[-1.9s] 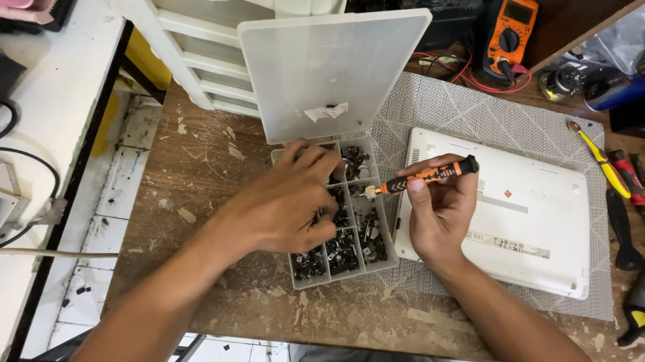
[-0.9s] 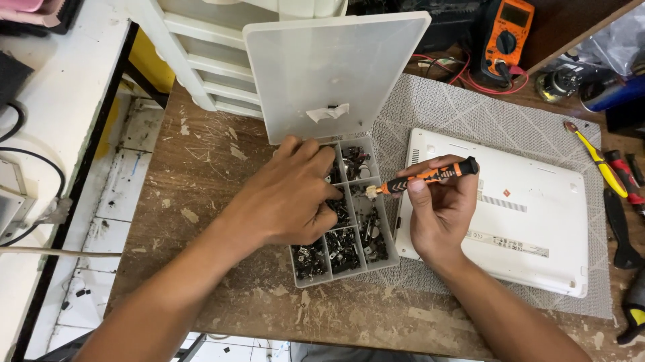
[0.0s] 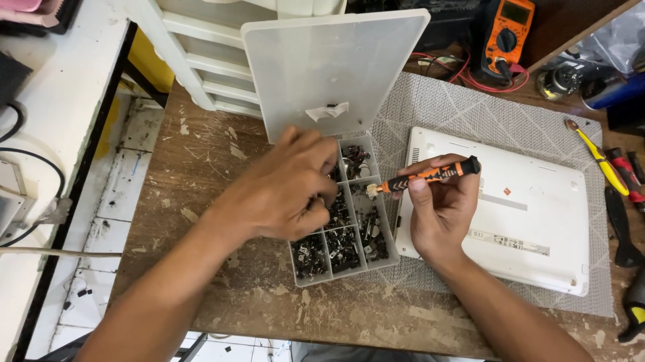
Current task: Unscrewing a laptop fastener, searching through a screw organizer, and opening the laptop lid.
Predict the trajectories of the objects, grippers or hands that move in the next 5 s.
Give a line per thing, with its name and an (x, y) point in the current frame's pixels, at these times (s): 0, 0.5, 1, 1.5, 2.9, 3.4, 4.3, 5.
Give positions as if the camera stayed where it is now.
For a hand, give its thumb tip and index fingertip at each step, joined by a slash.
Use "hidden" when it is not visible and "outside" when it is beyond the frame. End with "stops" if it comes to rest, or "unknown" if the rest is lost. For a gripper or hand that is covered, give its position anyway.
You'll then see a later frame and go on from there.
orange and black precision screwdriver: (424, 177) (425, 177) (424, 179) (424, 182) (425, 186) (403, 224) (441, 195) (441, 193)
left hand: (328, 208)/(316, 209) (327, 211)/(320, 206) (323, 260)/(340, 247) (324, 268)/(317, 267) (314, 254)/(324, 254) (322, 248)/(326, 251) (341, 247)/(347, 231) (340, 262)/(357, 226)
right hand: (416, 179)/(432, 168) (419, 178)/(435, 168) (420, 180)/(436, 168) (419, 181)/(436, 169) (418, 186)/(434, 175) (385, 230)/(407, 214) (436, 192)/(440, 178) (437, 189)/(439, 176)

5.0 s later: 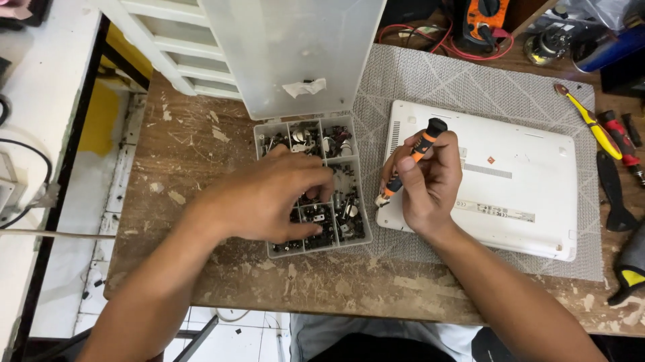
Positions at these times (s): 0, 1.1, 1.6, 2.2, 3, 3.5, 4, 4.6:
orange and black precision screwdriver: (411, 161) (410, 162) (410, 161) (408, 159) (408, 159) (401, 163) (378, 177) (385, 169)
left hand: (316, 234)/(331, 199) (313, 214)/(324, 206) (302, 230)/(320, 212) (307, 224)/(337, 187) (315, 203)/(325, 195) (312, 202)/(319, 201) (307, 198)/(312, 196) (310, 226)/(335, 186)
right hand: (406, 157)/(409, 144) (408, 157)/(409, 145) (408, 155)/(408, 143) (407, 154)/(409, 143) (406, 151)/(408, 140) (392, 157)/(403, 144) (359, 178)/(374, 163) (371, 169)/(385, 157)

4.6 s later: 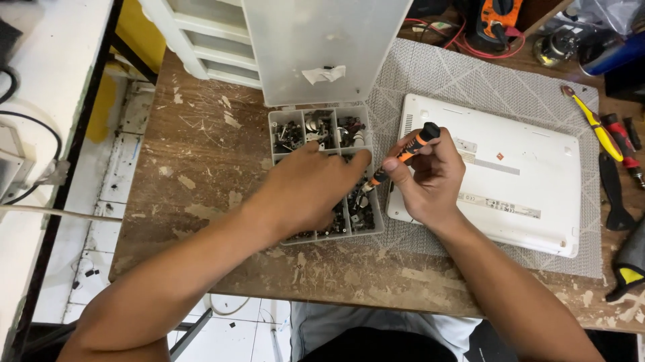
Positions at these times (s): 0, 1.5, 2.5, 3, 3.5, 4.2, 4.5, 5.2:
left hand: (323, 212)/(349, 172) (324, 208)/(349, 175) (328, 195)/(340, 184) (325, 217)/(360, 166) (325, 201)/(338, 194) (320, 222)/(346, 181) (316, 195)/(351, 175) (328, 189)/(339, 187)

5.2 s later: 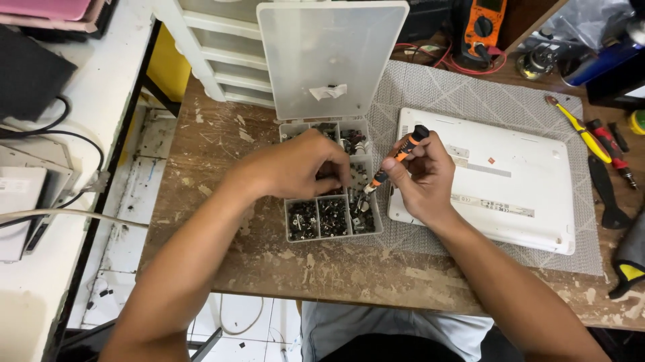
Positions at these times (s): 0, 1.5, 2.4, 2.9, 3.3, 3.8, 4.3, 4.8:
left hand: (335, 189)/(344, 187) (333, 204)/(343, 195) (332, 231)/(359, 184) (328, 209)/(349, 190) (332, 202)/(339, 198) (334, 195)/(342, 195) (333, 200)/(340, 191) (334, 201)/(341, 194)

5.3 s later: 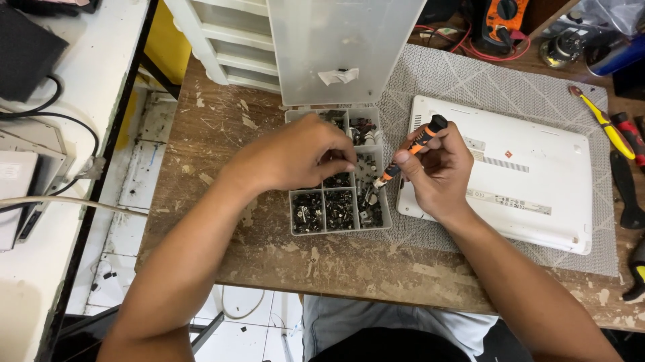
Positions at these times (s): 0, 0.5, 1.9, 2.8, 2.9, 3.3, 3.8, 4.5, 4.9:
orange and black precision screwdriver: (410, 152) (410, 151) (410, 154) (388, 178) (384, 181) (383, 178) (410, 153) stops
left hand: (344, 172)/(352, 166) (339, 226)/(373, 165) (345, 173)/(356, 173) (352, 118)/(346, 116) (353, 120)/(347, 120) (355, 125)/(351, 125) (357, 183)/(372, 169) (354, 194)/(379, 159) (358, 191)/(378, 162)
right hand: (403, 149)/(415, 138) (402, 150)/(415, 140) (400, 151)/(413, 142) (374, 190)/(390, 172) (372, 194)/(383, 175) (371, 191)/(382, 172) (402, 157)/(419, 144) (405, 150)/(423, 140) (405, 150)/(422, 141)

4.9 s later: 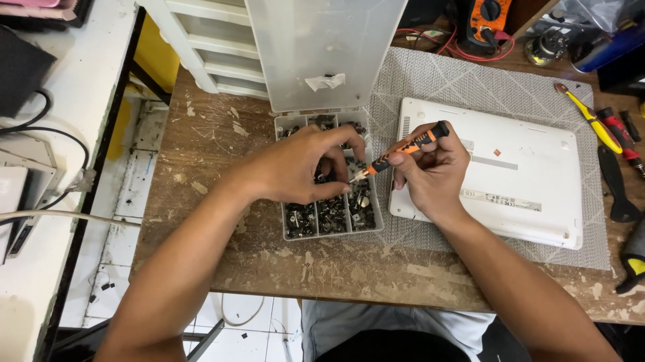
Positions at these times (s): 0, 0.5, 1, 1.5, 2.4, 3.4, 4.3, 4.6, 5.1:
left hand: (347, 194)/(365, 165) (324, 173)/(341, 161) (335, 210)/(368, 141) (321, 161)/(334, 154) (297, 139)/(309, 129) (282, 136)/(288, 137) (279, 138)/(298, 135) (284, 132)/(296, 136) (301, 121)/(295, 133)
right hand: (394, 152)/(410, 142) (394, 150)/(411, 141) (395, 152)/(406, 146) (396, 153)/(406, 147) (398, 149)/(413, 139) (411, 144)/(418, 133) (403, 149)/(414, 140) (403, 149)/(413, 139) (410, 148)/(419, 140)

